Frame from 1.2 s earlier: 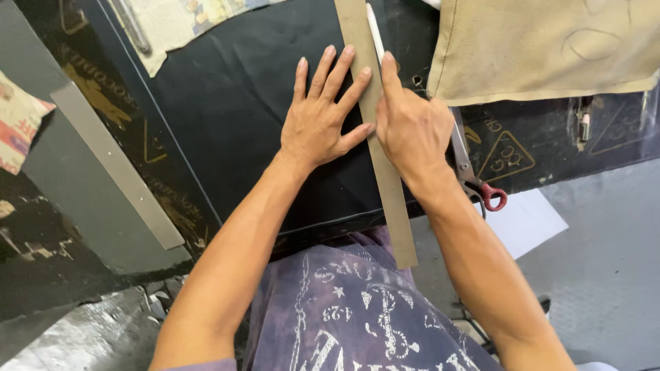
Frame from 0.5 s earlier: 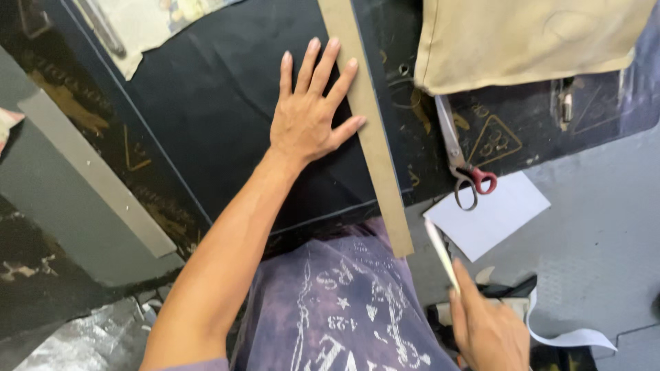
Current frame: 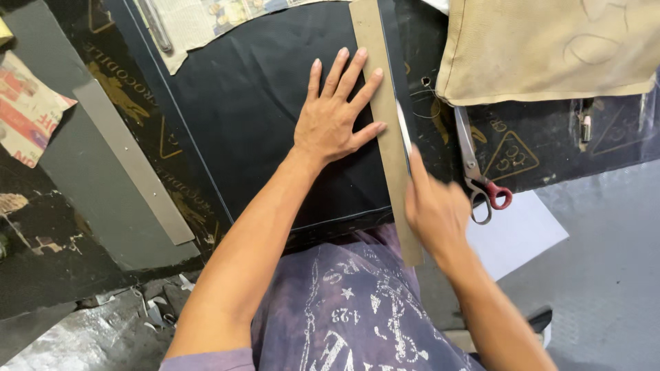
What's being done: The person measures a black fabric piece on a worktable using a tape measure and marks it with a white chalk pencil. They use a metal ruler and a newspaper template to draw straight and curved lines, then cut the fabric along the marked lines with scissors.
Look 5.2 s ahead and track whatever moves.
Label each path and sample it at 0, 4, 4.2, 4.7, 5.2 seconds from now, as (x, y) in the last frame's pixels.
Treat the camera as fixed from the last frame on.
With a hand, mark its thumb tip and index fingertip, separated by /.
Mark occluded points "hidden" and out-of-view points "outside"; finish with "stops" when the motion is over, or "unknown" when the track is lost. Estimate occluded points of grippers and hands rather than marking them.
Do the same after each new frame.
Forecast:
long metal ruler: (384, 108) hidden outside stops
white chalk pencil: (404, 132) (413, 78) (409, 38) (393, 20) outside
right hand: (412, 182)/(415, 149) (426, 132)/(426, 127) (419, 96)/(429, 64) (413, 84)/(412, 50) outside

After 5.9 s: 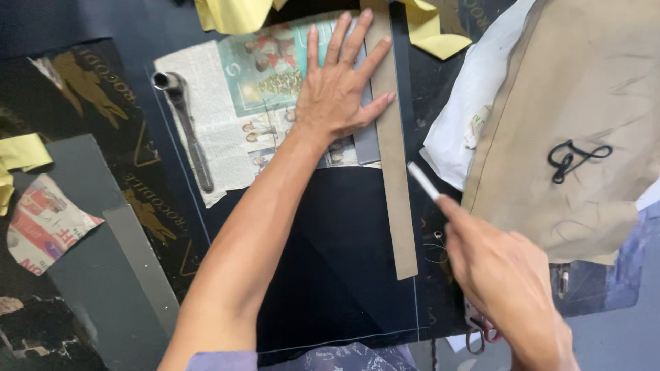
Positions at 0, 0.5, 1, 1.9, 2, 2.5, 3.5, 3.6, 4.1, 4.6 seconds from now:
long metal ruler: (391, 139) (392, 129) (409, 179) outside (15, 223) outside hidden hidden hidden hidden
white chalk pencil: (425, 183) (413, 224) (427, 261) (413, 269) (403, 241) (490, 155) hidden hidden hidden hidden
red-handled scissors: (475, 322) (475, 322) (475, 322) (475, 322) (475, 322) (475, 322) (483, 309) (497, 312) (499, 291) (541, 297)
bunch of yellow fabric strips: (320, 8) outside hidden hidden hidden hidden hidden hidden hidden hidden
left hand: (389, 97)/(386, 40) outside unknown
right hand: (453, 227)/(453, 196) (393, 256)/(426, 243) (407, 288)/(415, 278) (392, 301)/(391, 275) (391, 272)/(394, 249) (477, 262)/(493, 252) (474, 332)/(497, 325) (482, 329)/(504, 324) (526, 314)/(510, 284) (587, 335)/(550, 299)

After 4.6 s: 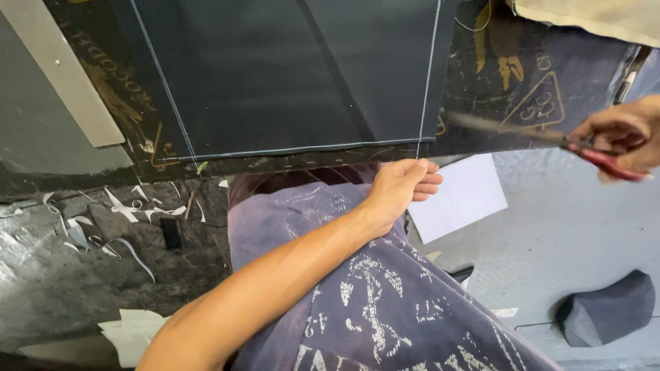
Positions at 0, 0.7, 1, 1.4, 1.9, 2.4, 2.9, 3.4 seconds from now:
red-handled scissors: (557, 139) (517, 144) (518, 143) (517, 142) (501, 141) (506, 143) (507, 141) (487, 143)
left hand: (424, 162)/(437, 169) (434, 144)/(442, 152) (434, 145)/(441, 154) (436, 145)/(442, 153) (441, 149)/(447, 154) (434, 154)/(439, 156) (433, 146)/(439, 153) (437, 151)/(442, 157)
right hand: (600, 177)/(563, 146) (560, 169)/(526, 146) (561, 169)/(529, 144) (564, 167)/(531, 139) (538, 175)/(511, 143) (542, 174)/(518, 142) (550, 171)/(524, 144) (526, 167)/(499, 140)

